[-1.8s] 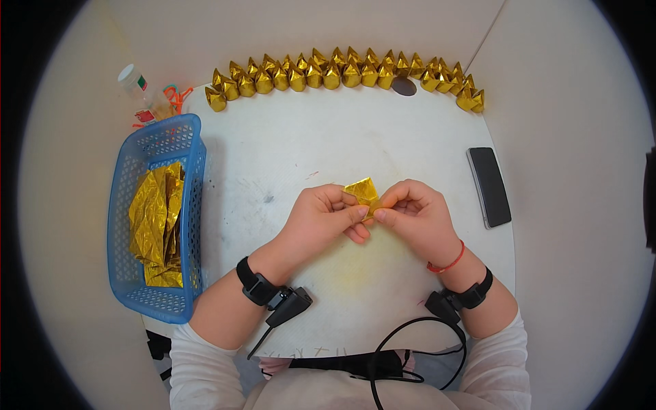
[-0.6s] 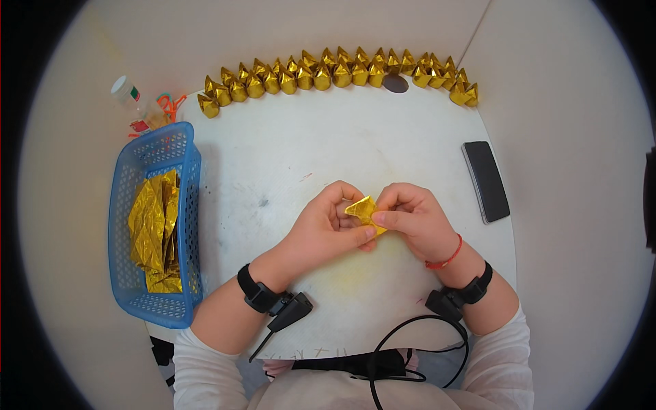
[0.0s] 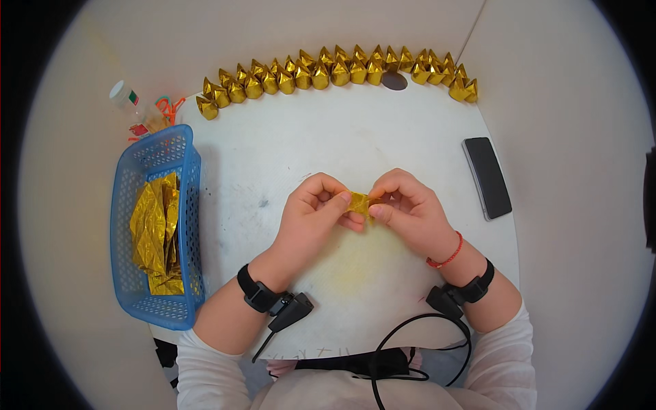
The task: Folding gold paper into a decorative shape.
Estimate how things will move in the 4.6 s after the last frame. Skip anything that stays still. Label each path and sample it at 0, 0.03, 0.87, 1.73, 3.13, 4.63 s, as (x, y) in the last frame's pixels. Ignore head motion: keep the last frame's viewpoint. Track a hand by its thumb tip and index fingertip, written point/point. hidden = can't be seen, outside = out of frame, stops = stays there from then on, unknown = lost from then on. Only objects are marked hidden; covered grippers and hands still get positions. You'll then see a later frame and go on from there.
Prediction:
left hand: (348, 194)/(349, 196) (347, 194)/(349, 195) (362, 213)/(357, 191) (354, 210)/(351, 196) (365, 218)/(356, 199) (359, 204)/(362, 205)
right hand: (375, 211)/(374, 200) (375, 211)/(374, 200) (378, 206)/(379, 203) (371, 210)/(376, 198) (373, 210)/(376, 200) (379, 198)/(374, 202)

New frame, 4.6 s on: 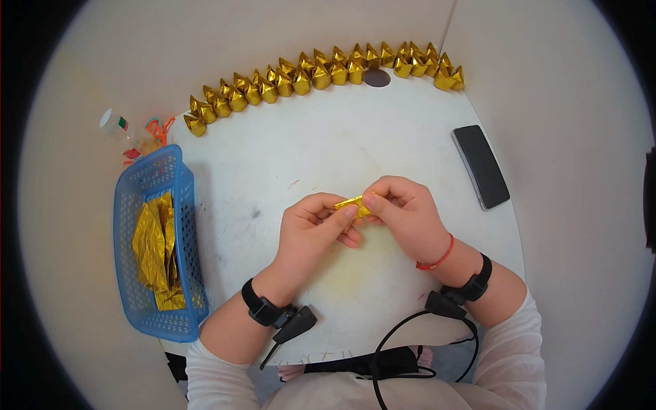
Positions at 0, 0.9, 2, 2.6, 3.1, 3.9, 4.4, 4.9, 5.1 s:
folded gold paper ingot: (353, 206) (351, 205) (361, 231) (363, 223) (358, 211) (362, 215) (365, 232) stops
left hand: (348, 206)/(352, 207) (349, 213)/(351, 207) (347, 213)/(353, 224) (341, 204)/(354, 216) (333, 197)/(351, 207) (343, 217)/(358, 224) (340, 229)/(361, 232) (337, 215)/(355, 232) (333, 203)/(349, 224)
right hand: (368, 198)/(364, 203) (372, 205)/(368, 199) (370, 213)/(359, 219) (374, 201)/(365, 212) (375, 208)/(362, 202) (380, 210)/(362, 207) (380, 233)/(370, 229) (378, 225)/(366, 229) (377, 226)/(365, 227)

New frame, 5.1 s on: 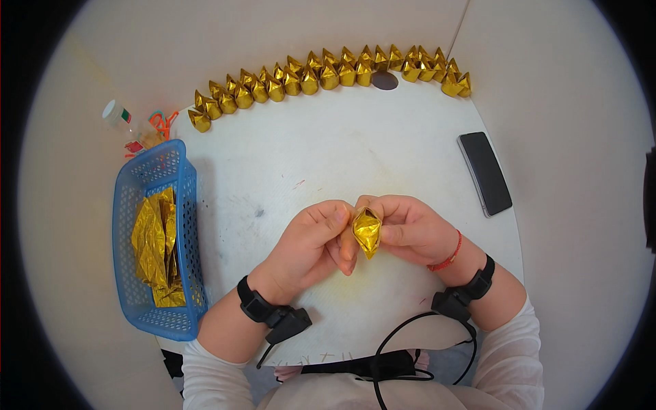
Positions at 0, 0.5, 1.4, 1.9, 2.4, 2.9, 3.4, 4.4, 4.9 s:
folded gold paper ingot: (367, 232) (371, 234) (374, 225) (373, 225) (365, 216) (364, 217) (359, 218) (342, 201) (329, 210)
left hand: (339, 205)/(355, 226) (350, 213)/(359, 227) (346, 202)/(356, 220) (346, 203)/(355, 221) (332, 193)/(352, 206) (340, 203)/(362, 214) (341, 203)/(359, 210) (331, 189)/(344, 189) (335, 188)/(343, 190)
right hand: (383, 229)/(370, 231) (380, 212)/(364, 223) (376, 202)/(359, 215) (377, 200)/(359, 212) (374, 209)/(362, 205) (375, 216)/(364, 213) (378, 214)/(367, 211) (368, 217)/(370, 189) (371, 204)/(375, 199)

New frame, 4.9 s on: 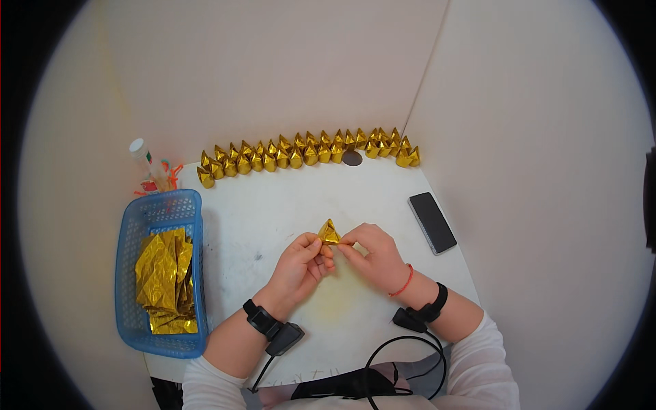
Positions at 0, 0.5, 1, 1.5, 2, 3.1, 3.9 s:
folded gold paper ingot: (329, 233) (381, 179) (395, 162) stops
left hand: (317, 239)/(323, 240) (324, 243)/(331, 236) (333, 249)/(337, 242) (334, 251)/(338, 244) unknown
right hand: (344, 249)/(347, 245) (392, 185)/(393, 186) (404, 165)/(404, 165) (404, 158)/(403, 161) (405, 160)/(404, 161) (393, 178)/(384, 164) (350, 240)/(347, 222)

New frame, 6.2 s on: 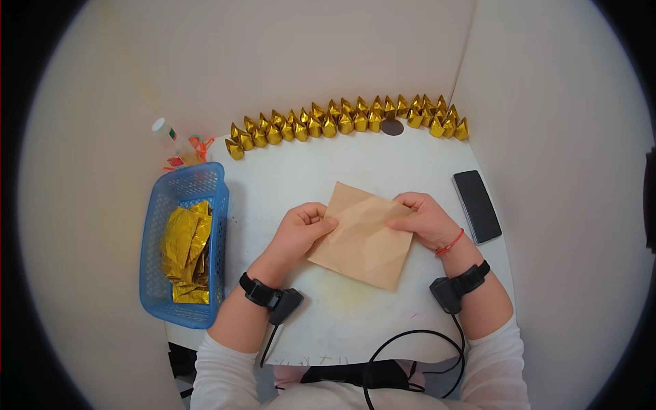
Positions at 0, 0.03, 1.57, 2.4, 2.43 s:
gold foil sheet with tan back: (363, 236) (362, 234) (354, 206) (324, 211) (323, 210)
left hand: (330, 215)/(332, 217) (333, 218)/(333, 219) (320, 210)/(312, 216) (339, 221)/(347, 219) (338, 221)/(346, 219)
right hand: (391, 218)/(386, 209) (392, 217)/(386, 208) (391, 210)/(384, 209) (376, 235)/(365, 214) (376, 237)/(365, 216)

